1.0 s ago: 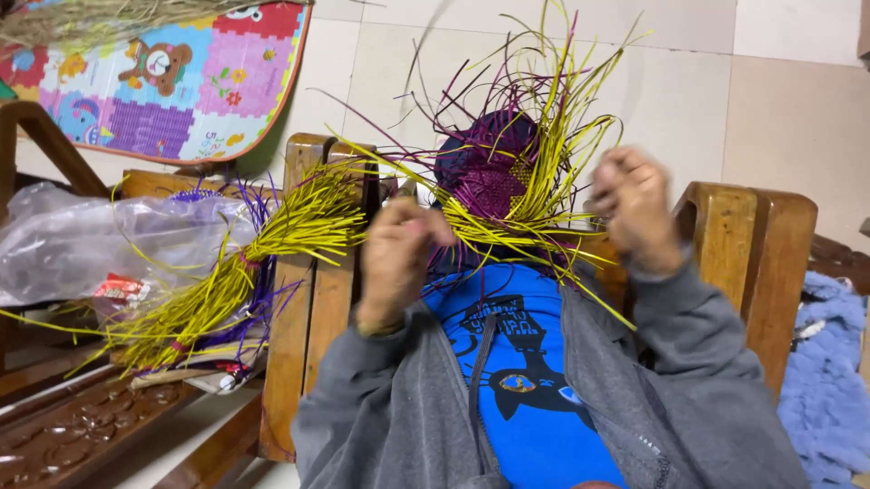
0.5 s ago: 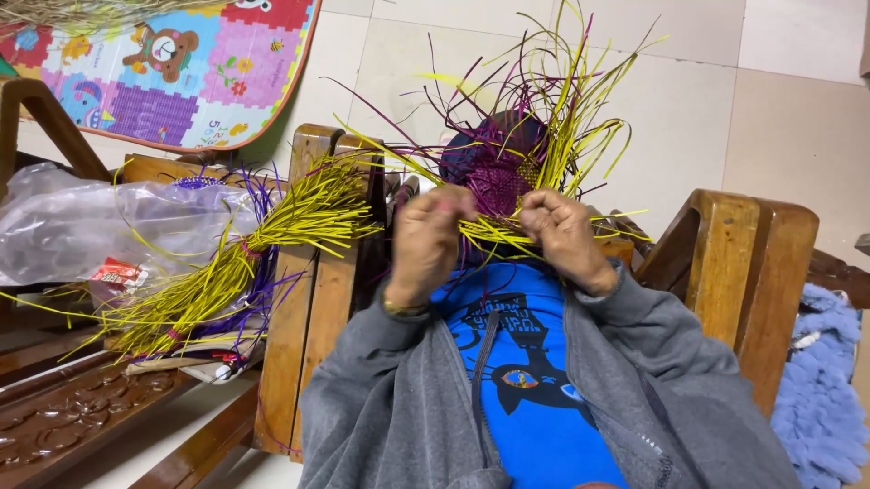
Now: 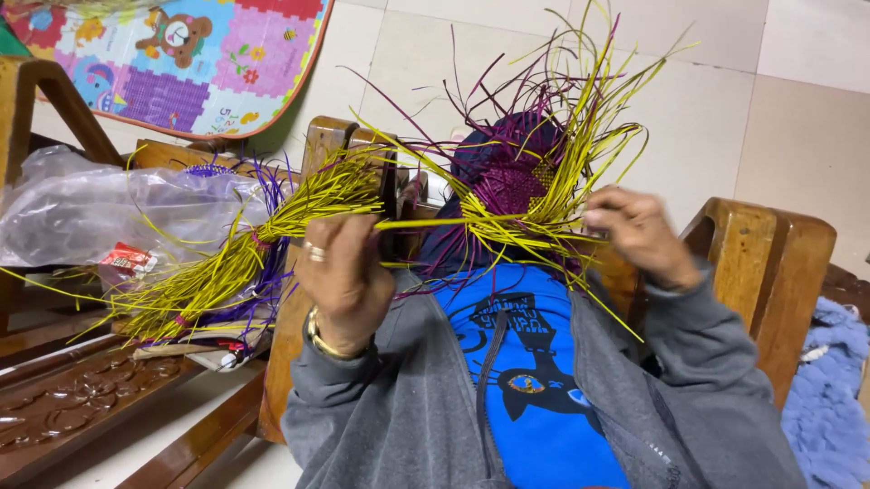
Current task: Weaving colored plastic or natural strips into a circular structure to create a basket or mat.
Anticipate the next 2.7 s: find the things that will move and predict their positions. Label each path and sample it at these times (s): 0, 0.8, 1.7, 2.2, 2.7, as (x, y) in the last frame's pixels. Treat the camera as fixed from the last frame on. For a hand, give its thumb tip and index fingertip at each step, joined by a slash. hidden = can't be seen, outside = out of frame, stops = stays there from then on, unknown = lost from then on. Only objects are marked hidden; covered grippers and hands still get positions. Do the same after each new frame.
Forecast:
magenta and yellow woven piece: (514, 190) (507, 170) (493, 160) stops
left hand: (374, 231)/(380, 223) (478, 174)/(469, 174) (469, 162)/(473, 171) (480, 170)/(482, 179) (476, 157)/(468, 180)
right hand: (588, 211)/(583, 215) (494, 182)/(506, 180) (482, 177)/(480, 183) (489, 135)/(483, 141) (499, 146)/(498, 150)

